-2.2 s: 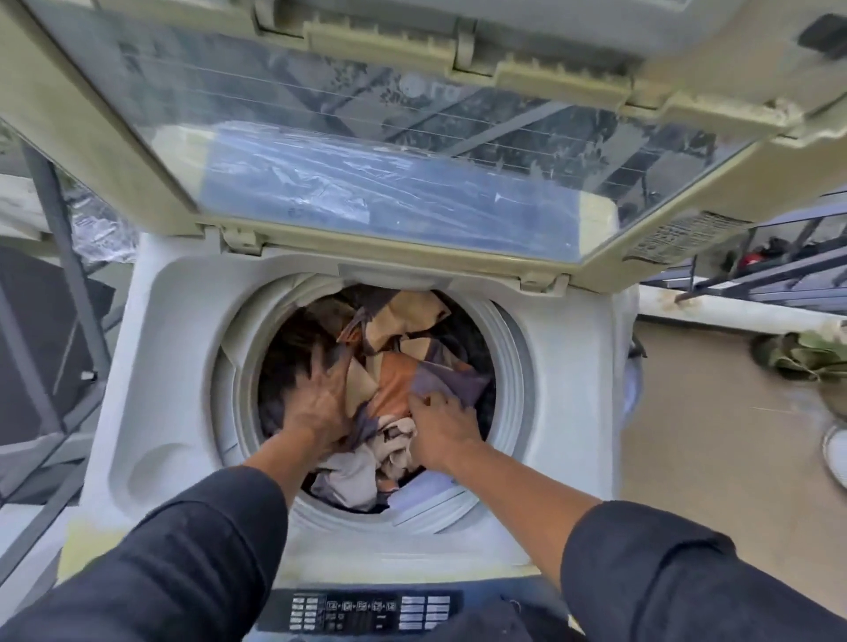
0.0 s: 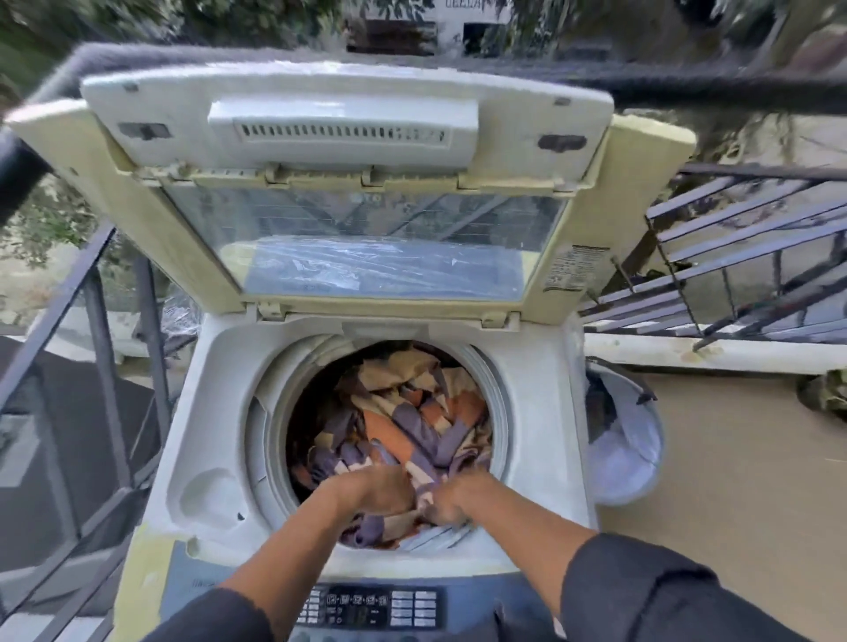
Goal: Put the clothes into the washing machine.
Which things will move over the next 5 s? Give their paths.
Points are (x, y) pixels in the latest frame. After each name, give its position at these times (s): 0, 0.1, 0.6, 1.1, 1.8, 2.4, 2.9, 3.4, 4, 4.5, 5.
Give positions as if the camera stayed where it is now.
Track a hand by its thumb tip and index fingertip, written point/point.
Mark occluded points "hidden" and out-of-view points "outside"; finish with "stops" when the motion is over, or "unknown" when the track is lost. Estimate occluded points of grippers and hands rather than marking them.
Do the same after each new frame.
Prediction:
large beige cloth: hidden hidden (581, 403) (581, 403) (565, 407) (601, 394) (707, 348) (712, 380) (706, 469) (733, 459) (697, 416)
left hand: (414, 505)/(399, 507) (413, 478)/(411, 486) (583, 423)/(588, 417) (658, 433)/(652, 446) (570, 453)/(575, 453) (586, 436)/(583, 434) (634, 439)/(612, 423) (634, 414)/(646, 418) (720, 391)/(745, 379) (773, 373)/(796, 370) (835, 317)/outside
right hand: (426, 498)/(442, 480) (419, 501)/(432, 497) (628, 454)/(618, 455) (667, 451)/(656, 453) (576, 451)/(569, 436) (617, 397)/(609, 390) (755, 363)/(755, 350) (827, 378)/(825, 361) (697, 437)/(678, 416) (720, 423)/(709, 389) (709, 447)/(694, 443)

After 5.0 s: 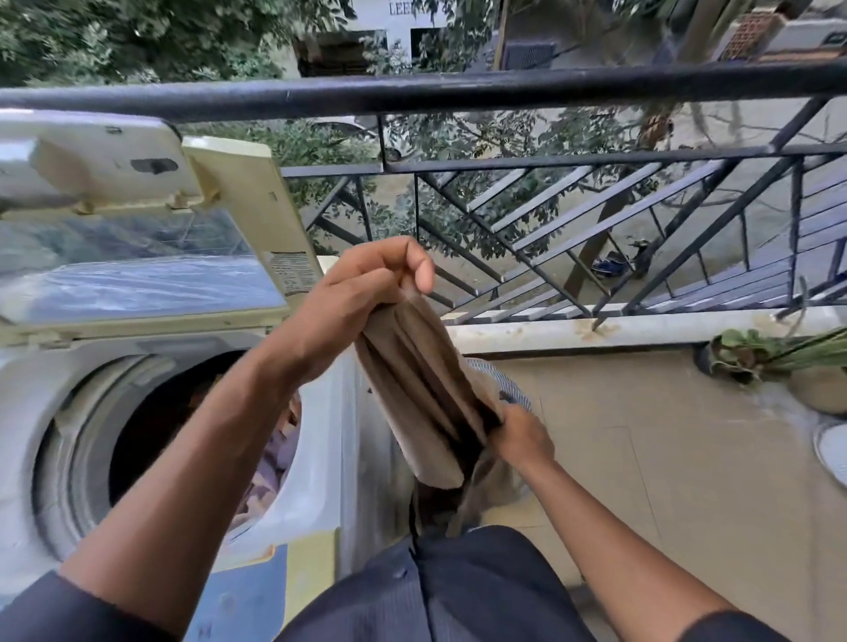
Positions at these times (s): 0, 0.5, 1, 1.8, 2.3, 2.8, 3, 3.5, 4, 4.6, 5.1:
large beige cloth: (430, 397) (454, 411) (440, 418) (442, 390) (491, 415) (482, 358) (491, 326) (453, 358) (479, 348) (463, 312) (447, 316)
left hand: (403, 299)/(430, 293) (455, 415)/(435, 288) (419, 329)/(418, 347) (363, 296)/(332, 329) (506, 388)/(492, 314) (461, 244)/(512, 250) (483, 214)/(545, 230) (404, 233)/(432, 264) (470, 311)/(474, 234) (433, 214)/(479, 206) (417, 223)/(476, 208)
right hand: (496, 423)/(491, 421) (493, 340)/(474, 337) (458, 388)/(496, 339) (577, 417)/(562, 419) (508, 289)/(508, 331) (480, 410)/(505, 358) (476, 428)/(494, 405) (583, 385)/(570, 394) (611, 207)/(587, 246) (514, 369)/(527, 352) (524, 391)/(526, 394)

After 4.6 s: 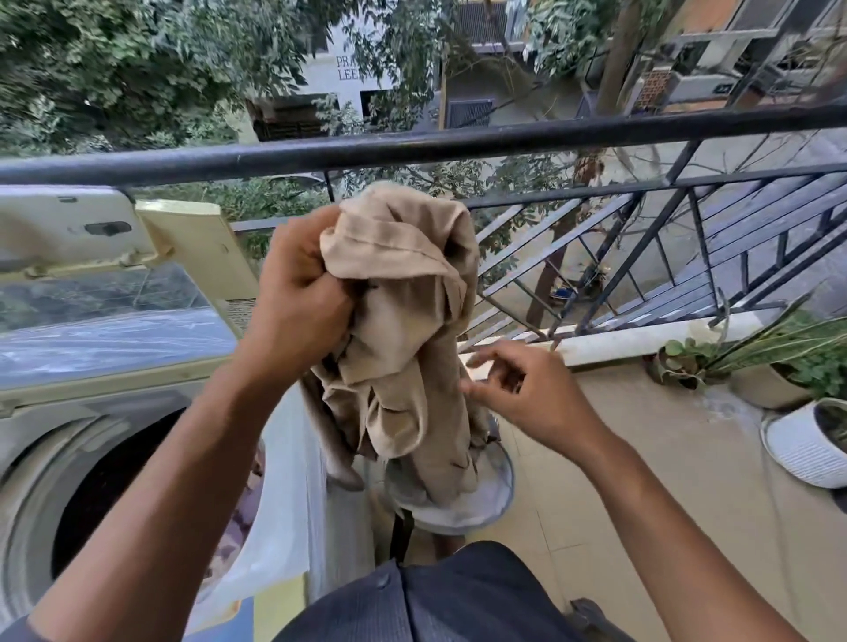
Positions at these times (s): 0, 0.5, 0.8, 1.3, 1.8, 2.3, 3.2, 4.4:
large beige cloth: (404, 338) (395, 344) (403, 394) (434, 391) (420, 366) (414, 343) (416, 371) (428, 407)
left hand: (366, 254)/(398, 245) (353, 263)/(397, 247) (386, 337)/(386, 326) (419, 348)/(435, 333) (386, 260)/(430, 228) (369, 235)/(399, 218) (330, 283)/(340, 286) (426, 332)/(448, 317)
right hand: (458, 386)/(471, 371) (479, 410)/(483, 414) (510, 361)/(521, 377) (489, 249)/(476, 273) (489, 307)/(494, 318) (487, 393)/(502, 404) (529, 229)/(553, 270) (417, 274)/(431, 303)

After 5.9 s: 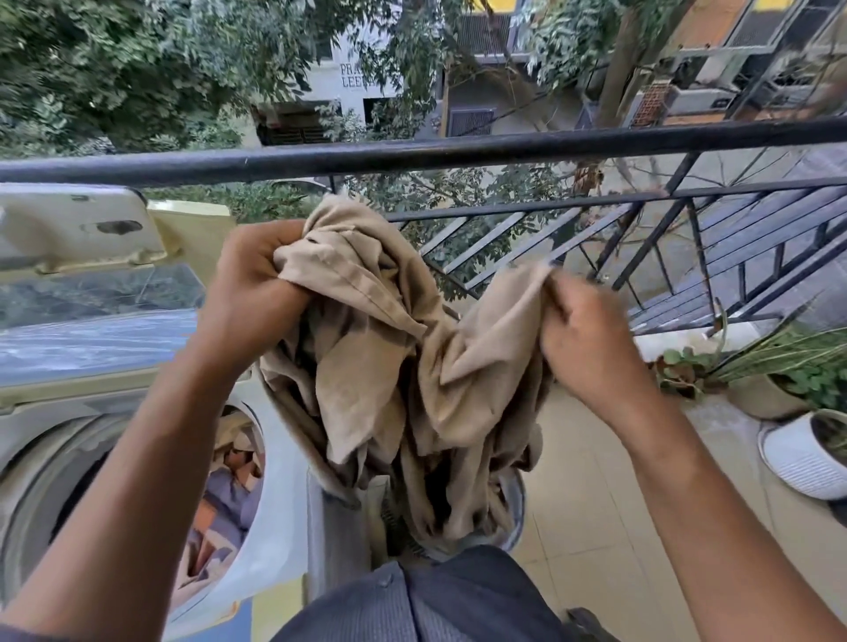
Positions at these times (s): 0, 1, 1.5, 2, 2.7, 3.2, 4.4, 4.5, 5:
large beige cloth: (408, 371) (433, 407) (408, 363) (438, 379) (438, 400) (416, 360) (425, 390) (435, 393) (420, 359)
left hand: (330, 261)/(355, 253) (424, 323)/(452, 318) (390, 255)/(414, 248) (364, 317)/(398, 313) (422, 331)/(435, 336) (381, 268)/(399, 273) (387, 318)/(398, 269) (404, 326)/(429, 285) (400, 272)/(428, 266)
right hand: (544, 287)/(527, 300) (443, 291)/(457, 294) (494, 389)/(491, 404) (562, 218)/(533, 226) (463, 282)/(445, 290) (482, 429)/(481, 430) (503, 264)/(502, 301) (481, 260)/(478, 294) (496, 404)/(483, 376)

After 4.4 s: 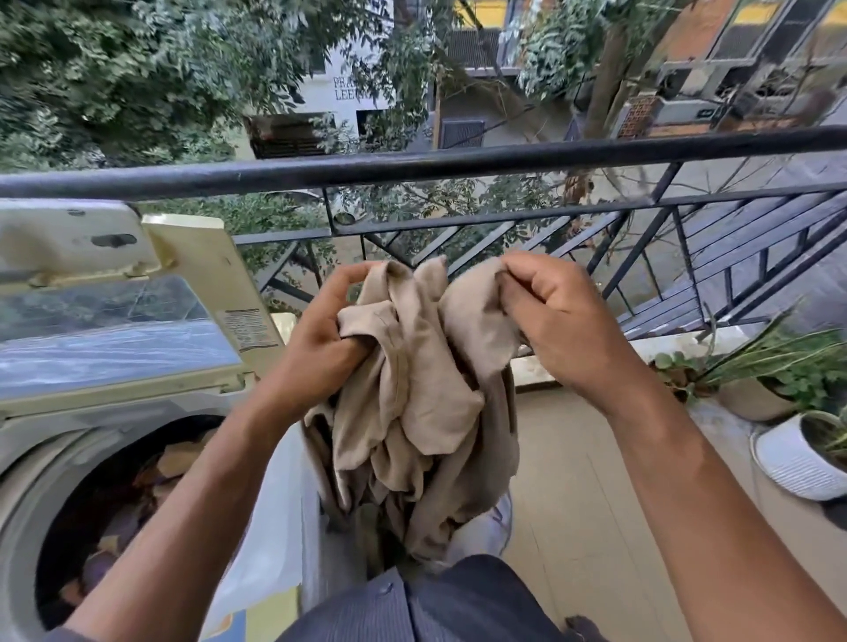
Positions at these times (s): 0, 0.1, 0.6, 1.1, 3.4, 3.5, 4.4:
large beige cloth: (417, 397) (427, 399) (413, 367) (399, 360) hidden (416, 345) (425, 359)
left hand: (379, 326)/(389, 278) (396, 334)/(420, 293) (391, 282)/(418, 275) (372, 276)/(397, 271) unknown
right hand: (491, 273)/(491, 309) (470, 269)/(467, 302) (489, 410)/(476, 383) (457, 443)/(463, 446) unknown

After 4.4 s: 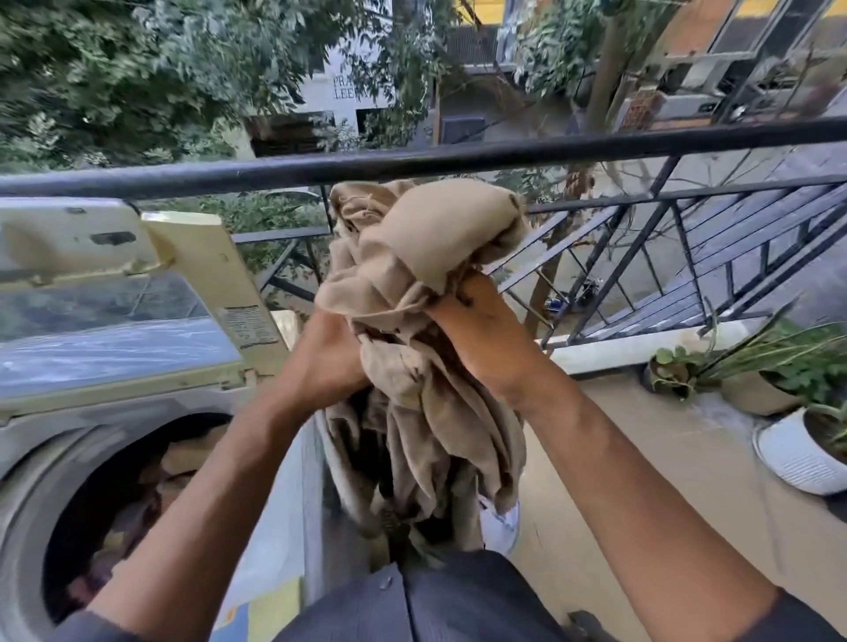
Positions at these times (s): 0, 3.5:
large beige cloth: (421, 351) (392, 326)
left hand: (421, 328)/(431, 280) (352, 303)/(334, 283)
right hand: (417, 293)/(393, 304) (481, 403)/(472, 394)

